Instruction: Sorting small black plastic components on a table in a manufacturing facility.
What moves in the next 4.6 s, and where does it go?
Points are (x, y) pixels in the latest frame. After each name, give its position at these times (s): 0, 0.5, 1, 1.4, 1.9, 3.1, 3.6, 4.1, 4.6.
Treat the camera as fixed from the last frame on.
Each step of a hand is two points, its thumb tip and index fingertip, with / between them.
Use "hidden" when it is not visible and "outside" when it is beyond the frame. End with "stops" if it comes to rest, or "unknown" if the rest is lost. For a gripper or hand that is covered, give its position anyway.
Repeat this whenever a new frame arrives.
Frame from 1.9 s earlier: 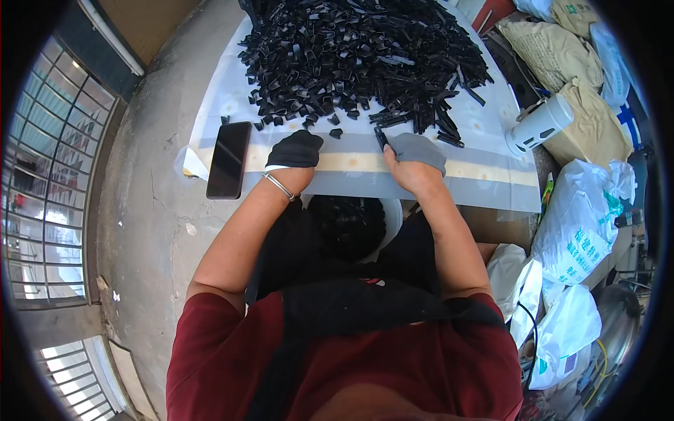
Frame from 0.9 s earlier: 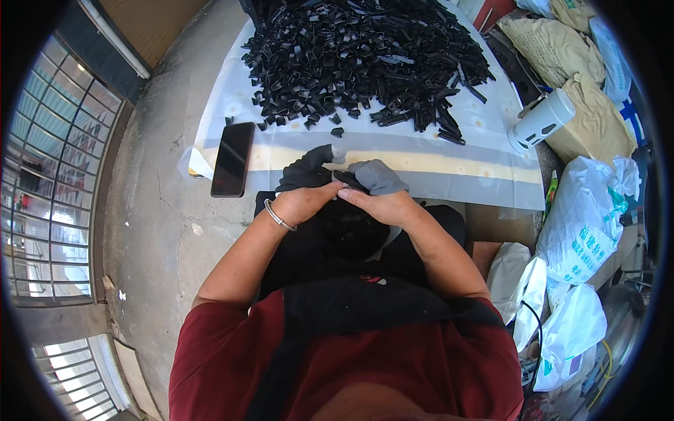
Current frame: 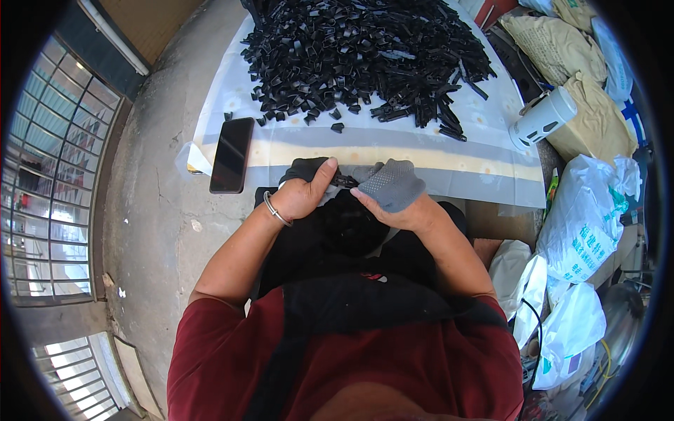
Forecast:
long black plastic clip piece: hidden hidden hidden (353, 186) (356, 168) hidden hidden hidden hidden
long black plastic clip piece: hidden hidden hidden hidden hidden hidden hidden (398, 134) (374, 181)
small curved black plastic piece: (337, 127) (337, 127) (337, 141) (338, 153) (338, 168) hidden hidden hidden hidden
left hand: (333, 160)/(338, 166) (339, 154)/(327, 153) (337, 134)/(340, 122) (348, 180)/(341, 158) (332, 158)/(340, 170) (332, 123)/(335, 109) (319, 134)/(314, 129) (347, 176)/(351, 168) (353, 201)/(358, 196)
right hand: (356, 191)/(359, 177) (371, 160)/(375, 148) (391, 142)/(389, 134) (353, 190)/(351, 170) (356, 185)/(362, 175) (367, 136)/(374, 129) (429, 107)/(436, 105) (396, 147)/(402, 133) (375, 196)/(364, 187)

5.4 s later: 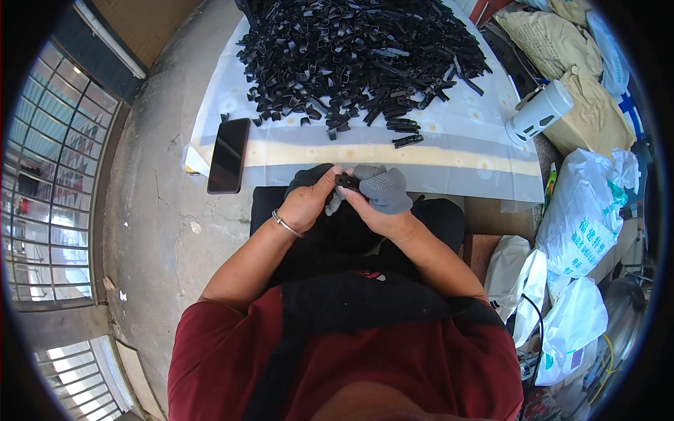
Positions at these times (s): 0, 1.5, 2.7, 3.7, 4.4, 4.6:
long black plastic clip piece: hidden (386, 142) (349, 185) hidden hidden hidden
left hand: (322, 163)/(334, 165) (331, 139)/(325, 133) (336, 171)/(341, 183) (330, 138)/(324, 128) (345, 192)/(350, 176) (330, 172)/(337, 175)
right hand: (344, 192)/(348, 176) (390, 153)/(395, 149) (354, 192)/(352, 173) (396, 133)/(397, 124) (344, 187)/(351, 182) (344, 189)/(350, 178)

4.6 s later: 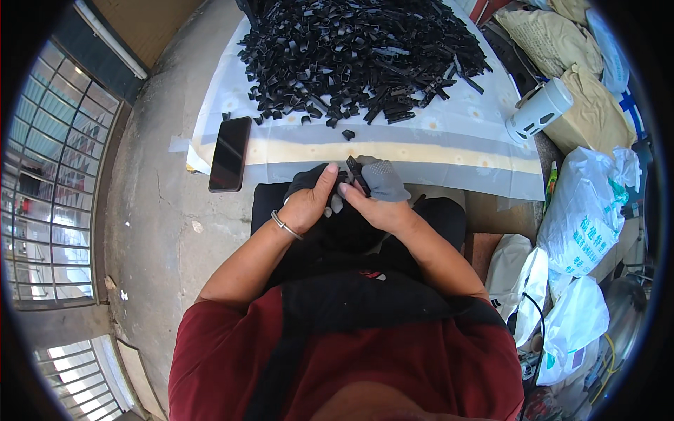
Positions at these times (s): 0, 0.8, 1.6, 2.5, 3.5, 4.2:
long black plastic clip piece: (357, 175) (347, 185) (356, 187) hidden hidden hidden
long black plastic clip piece: hidden hidden hidden (366, 130) (352, 172) hidden
left hand: (331, 170)/(339, 173) (339, 171)/(343, 180) (348, 169)/(353, 173) (335, 145)/(334, 134) (332, 155)/(339, 169) (344, 163)/(340, 172)
right hand: (345, 187)/(352, 176) (359, 195)/(358, 175) (362, 201)/(363, 178) (378, 139)/(378, 133) (359, 185)/(364, 174) (345, 199)/(347, 186)

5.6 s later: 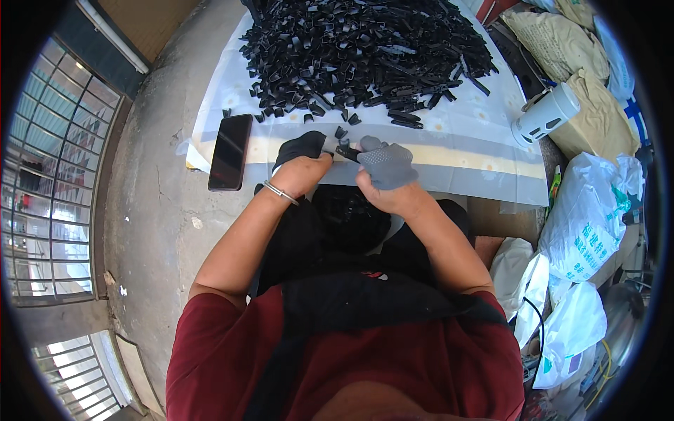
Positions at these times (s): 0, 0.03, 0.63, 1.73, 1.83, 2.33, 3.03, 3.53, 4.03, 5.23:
long black plastic clip piece: (349, 153) (344, 161) (346, 183) hidden hidden hidden hidden hidden hidden hidden
long black plastic clip piece: hidden hidden hidden hidden hidden (376, 141) (352, 177) hidden hidden hidden
small curved black plastic piece: (344, 142) (344, 142) (344, 142) (344, 142) (344, 145) (341, 160) (335, 173) hidden hidden hidden
left hand: (320, 162)/(322, 152) (322, 171)/(325, 162) (329, 170)/(342, 162) (337, 153)/(328, 145) (344, 145)/(340, 134) (335, 153)/(332, 136) (326, 164)/(342, 184) (342, 177)/(342, 186) (343, 128)/(338, 114) (322, 161)/(336, 177)
right hand: (360, 169)/(361, 159) (355, 178)/(357, 166) (343, 192)/(344, 177) (406, 132)/(416, 133) (401, 123)/(412, 124) (381, 150)/(383, 135) (356, 190)/(360, 174) (348, 199)/(348, 186) (381, 116)/(389, 114) (347, 184)/(350, 170)

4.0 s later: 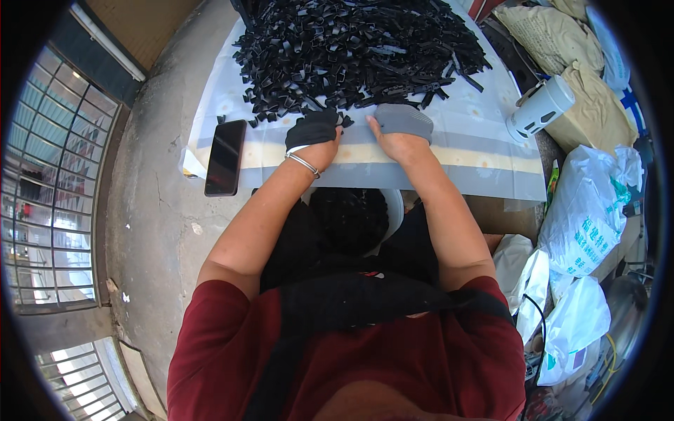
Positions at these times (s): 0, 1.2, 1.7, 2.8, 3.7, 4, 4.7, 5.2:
long black plastic clip piece: hidden hidden hidden hidden (331, 146) (293, 170) (332, 185) (339, 178)
left hand: (338, 129)/(334, 116) (317, 163)/(333, 179) (324, 163)/(328, 175) (316, 123)/(318, 121) (313, 154)/(312, 165) (281, 177)/(289, 171) (303, 169)/(314, 192) (320, 170)/(329, 175)
right hand: (376, 116)/(385, 114) (342, 185)/(345, 171) (358, 189)/(357, 172) (329, 106)/(335, 100) (335, 159)/(329, 144) (299, 182)/(299, 169) (344, 195)/(341, 177) (349, 190)/(352, 176)

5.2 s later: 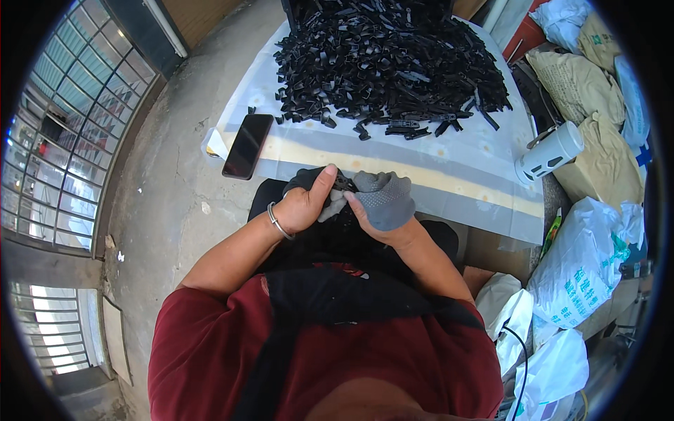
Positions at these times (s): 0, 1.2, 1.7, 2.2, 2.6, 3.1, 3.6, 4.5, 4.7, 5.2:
long black plastic clip piece: hidden hidden hidden (361, 123) (331, 134) (327, 145) (309, 190) hidden hidden hidden
left hand: (328, 173)/(336, 181) (376, 141)/(377, 139) (356, 149)/(355, 146) (347, 142)/(339, 136) (316, 156)/(310, 157) (312, 143)/(325, 161) (277, 165)/(282, 181) (334, 150)/(330, 139) (352, 123)/(355, 117) (344, 141)/(345, 137)
right hand: (351, 197)/(356, 184) (399, 137)/(409, 133) (399, 140)/(399, 127) (364, 133)/(369, 112) (327, 144)/(331, 129) (315, 163)/(313, 148) (321, 203)/(327, 187) (393, 159)/(404, 160) (395, 145)/(405, 145) (404, 103)/(409, 101)

